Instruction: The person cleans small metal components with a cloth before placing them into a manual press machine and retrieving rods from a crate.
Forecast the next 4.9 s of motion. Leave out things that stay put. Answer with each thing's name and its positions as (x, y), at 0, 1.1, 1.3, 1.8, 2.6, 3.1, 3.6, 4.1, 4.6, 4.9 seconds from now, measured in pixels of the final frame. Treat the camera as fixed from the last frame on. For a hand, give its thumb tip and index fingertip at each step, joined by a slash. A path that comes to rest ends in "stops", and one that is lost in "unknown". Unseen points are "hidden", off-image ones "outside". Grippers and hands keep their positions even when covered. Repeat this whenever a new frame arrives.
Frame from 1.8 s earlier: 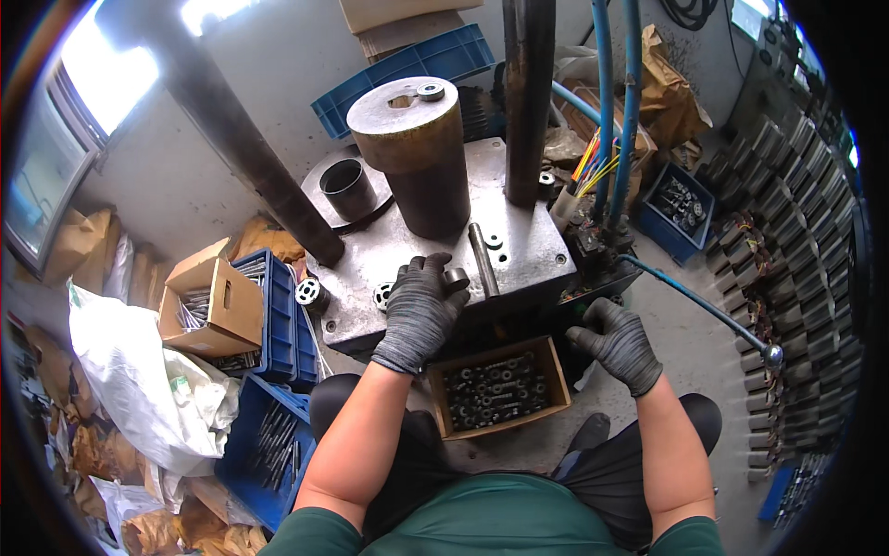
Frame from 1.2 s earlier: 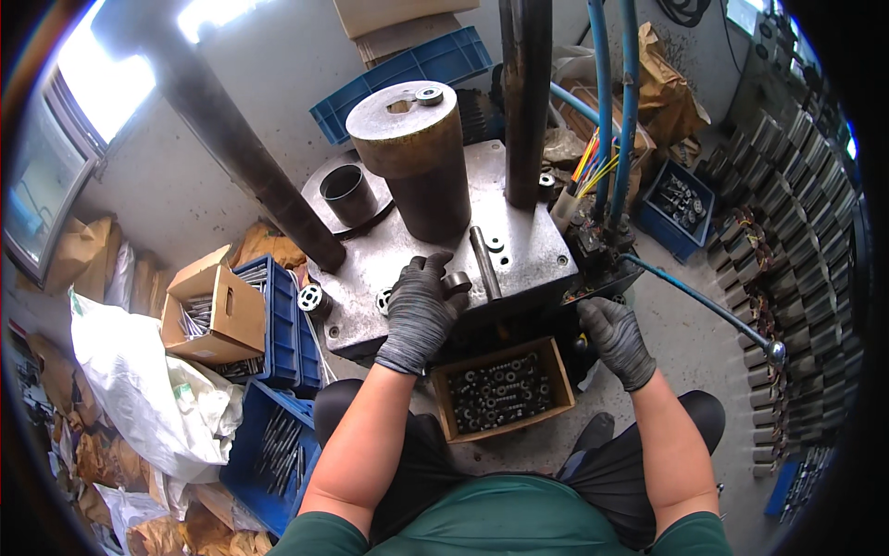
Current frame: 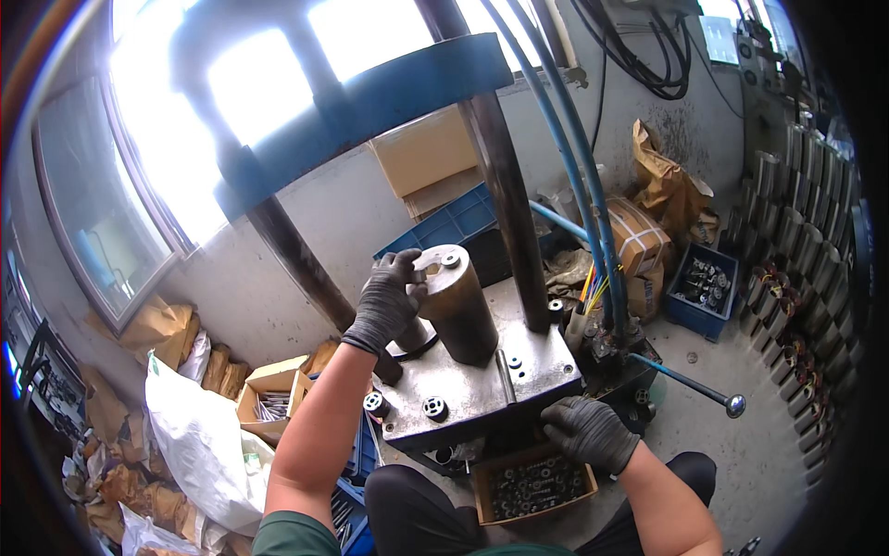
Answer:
round slotted metal rotor: (415, 279) (433, 258) stops
thin steel shaft: hidden hidden hidden hidden hidden hidden hidden (310, 461) (501, 405) (545, 412)
small metal bearing: (514, 361) (514, 361) (514, 361) (514, 361) (514, 361) (514, 361) (514, 361) (527, 368) (541, 375) (550, 380)
left hand: (420, 280)/(414, 252) (437, 264)/(421, 238) (392, 276)/(391, 266) (332, 490)/(329, 487) (337, 530)/(338, 519) (353, 544)/(351, 532) (347, 523)/(352, 508) (317, 466)/(315, 459) (510, 416)/(512, 391) (550, 435)/(551, 410)
right hand: (547, 431)/(547, 413) (535, 466)/(551, 459) (546, 469)/(552, 461) (575, 469)/(573, 465) (581, 469)/(582, 466) (589, 476)/(587, 472) (569, 463)/(571, 456) (530, 384)/(522, 364) (542, 396)/(540, 376) (555, 385)/(558, 371)

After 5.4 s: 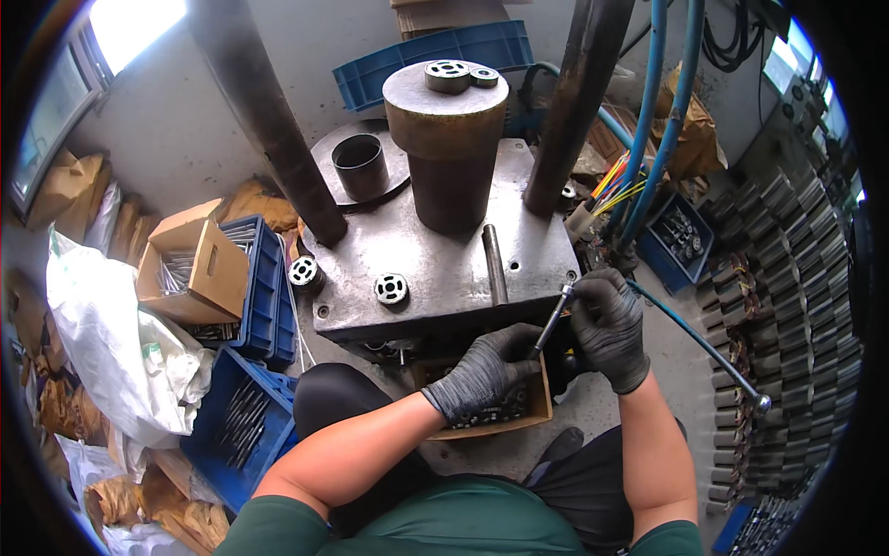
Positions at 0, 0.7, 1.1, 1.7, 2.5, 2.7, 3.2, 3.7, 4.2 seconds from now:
thin steel shaft: (550, 325) (547, 334) (531, 341) (517, 351) (474, 225) (442, 71) (423, 60) (438, 50) (446, 51)
dark steel tube: (495, 264) (495, 264) (495, 264) (501, 265) (455, 139) (362, 6) outside outside outside
small metal bearing: (568, 291) (552, 314) (531, 335) (511, 318) (472, 213) (427, 50) (411, 20) (437, 29) (444, 30)
blue lever with ball knob: (699, 338) (699, 338) (699, 338) (699, 338) (704, 318) (706, 291) (708, 275) (696, 321) (676, 341)
left hand: (542, 370)/(546, 336) (541, 368)/(540, 348) (535, 374)/(538, 358) (526, 347)/(531, 345) (481, 232)/(476, 160) (442, 76)/(424, 15) (426, 42)/(415, 12) (444, 54)/(435, 26) (458, 53)/(448, 45)
right hand: (581, 300)/(582, 287) (556, 311)/(544, 305) (535, 329)/(523, 326) (627, 329)/(619, 315) (742, 310)/(776, 259) (756, 233)/(792, 196) (751, 211)/(764, 191) (743, 327)/(754, 288) (690, 415)/(686, 391)

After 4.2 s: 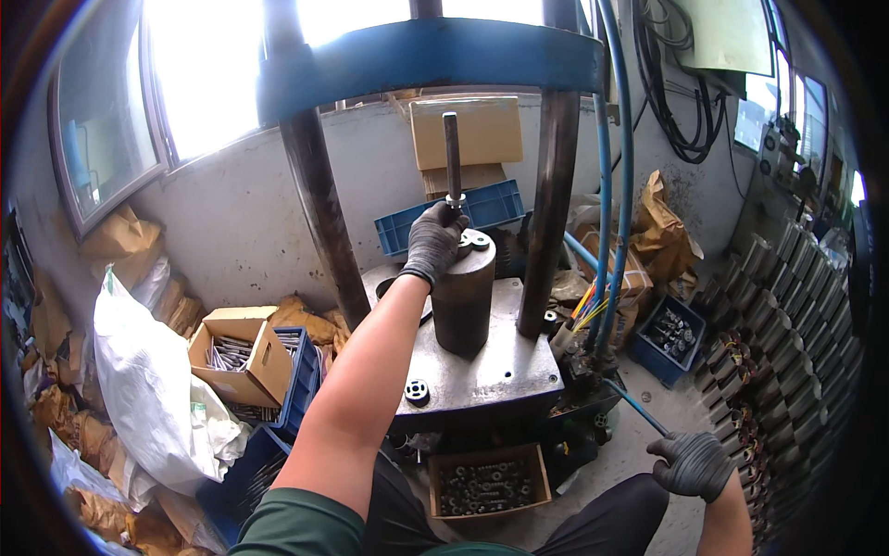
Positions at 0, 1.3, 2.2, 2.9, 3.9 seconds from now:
left hand: (466, 218)/(459, 210) (472, 216)/(465, 210) (475, 215)/(469, 212) (463, 198)/(465, 199) (462, 205)/(465, 210)
right hand: (661, 465)/(658, 449) (649, 485)/(666, 483) (687, 403)/(691, 397) (660, 480)/(662, 471) (664, 478)/(662, 473)

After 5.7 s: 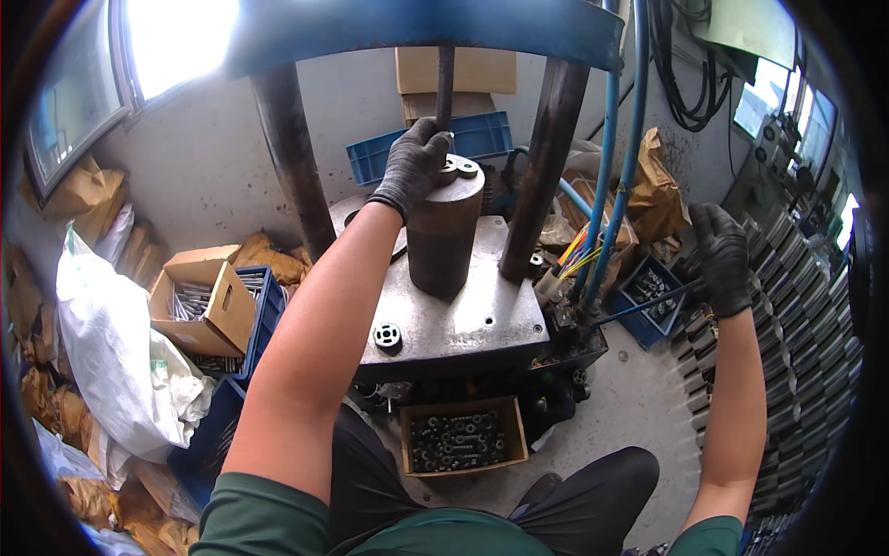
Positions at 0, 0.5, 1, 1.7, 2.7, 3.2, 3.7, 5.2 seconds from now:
round slotted metal rotor: (447, 168) (447, 168) hidden hidden hidden hidden hidden (456, 334)
thin steel shaft: hidden (442, 153) hidden hidden hidden hidden hidden (446, 325)
dark steel tube: (444, 88) (445, 88) hidden hidden (454, 85) (449, 95) (450, 93) (388, 274)
small metal bearing: (447, 136) (443, 137) hidden hidden hidden hidden hidden (434, 312)
blue lever with ball knob: (647, 304) (644, 305) (656, 349) (666, 381) stops
left hand: (446, 137)/(452, 133) (422, 131)/(423, 117) (465, 108)/(467, 114) (462, 119)/(454, 119) (463, 133)/(455, 135) (458, 138)/(446, 139) (457, 137)/(445, 141) (430, 296)/(435, 290)
right hand: (693, 206)/(694, 218) (682, 212)/(685, 221) (712, 340)/(709, 327) (454, 449)/(447, 443) (447, 414)/(447, 402) (472, 163)/(473, 157) (466, 176)/(464, 164) (509, 378)/(523, 384)

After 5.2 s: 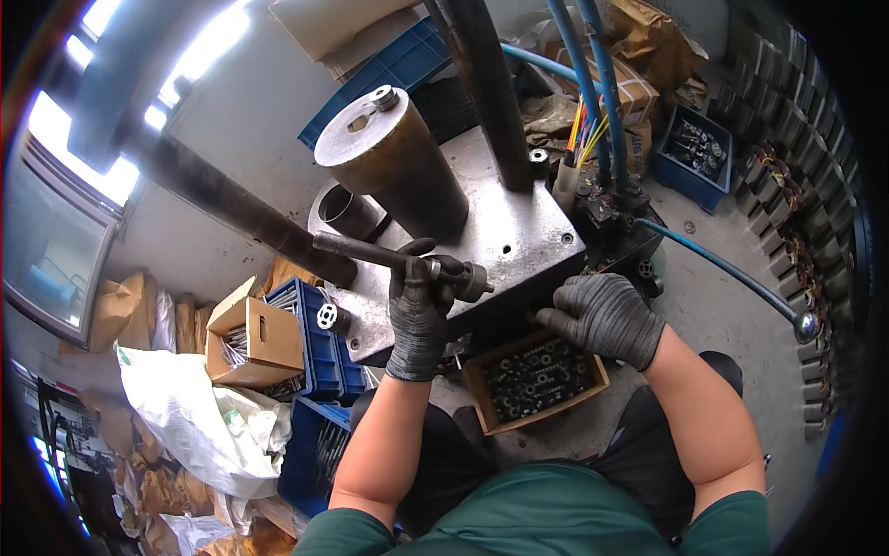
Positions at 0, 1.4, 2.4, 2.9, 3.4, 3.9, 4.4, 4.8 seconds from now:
round slotted metal rotor: (469, 282) (358, 90) (375, 86) (384, 80) (394, 75) stops
thin steel shaft: (451, 278) (371, 99) (384, 100) (391, 96) stops
dark steel tube: (364, 252) (272, 64) (295, 46) (308, 33) (336, 1) stops
blue lever with ball knob: (726, 267) (726, 267) (707, 258) (696, 178) (701, 196) (698, 237) (692, 251) (695, 254)
left hand: (415, 256)/(428, 243) (320, 57)/(322, 65) (343, 47)/(338, 53) (353, 40)/(347, 49) (371, 27)/(363, 40) stops
right hand: (546, 315)/(568, 315) (510, 330)/(531, 324) (738, 307)/(751, 280) (695, 70)/outside (721, 121)/(737, 121) (747, 247)/(744, 176) (737, 308)/(731, 272) (742, 318)/(731, 291)

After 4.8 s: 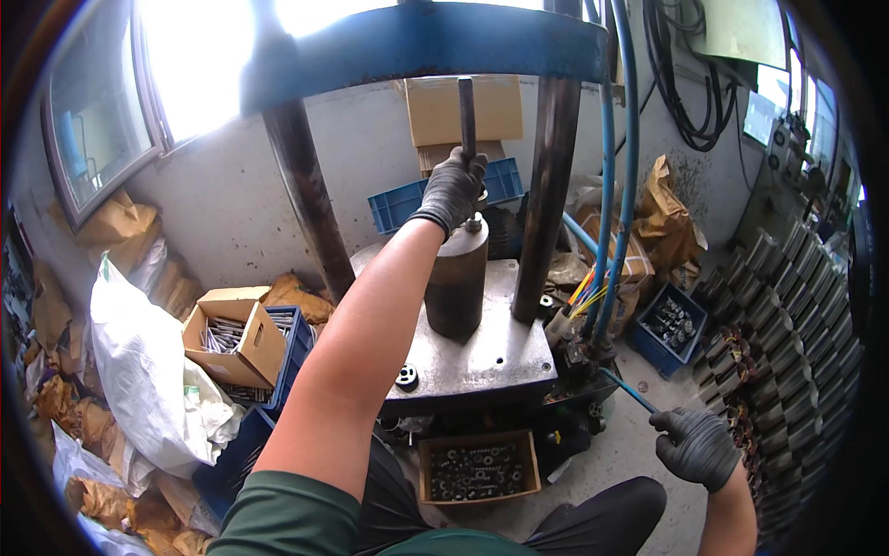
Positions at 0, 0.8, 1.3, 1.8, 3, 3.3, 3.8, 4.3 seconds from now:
blue lever with ball knob: (639, 398) (641, 409) (651, 382) (651, 385) (640, 414) (641, 413) (641, 415) (656, 360)
right hand: (664, 439)/(659, 422) (659, 463)/(658, 449) (695, 363)/(697, 332) (681, 366)/(693, 346) (653, 477)/(651, 468) (655, 471)/(652, 461) (654, 483)/(653, 473) (709, 295)/(708, 293)

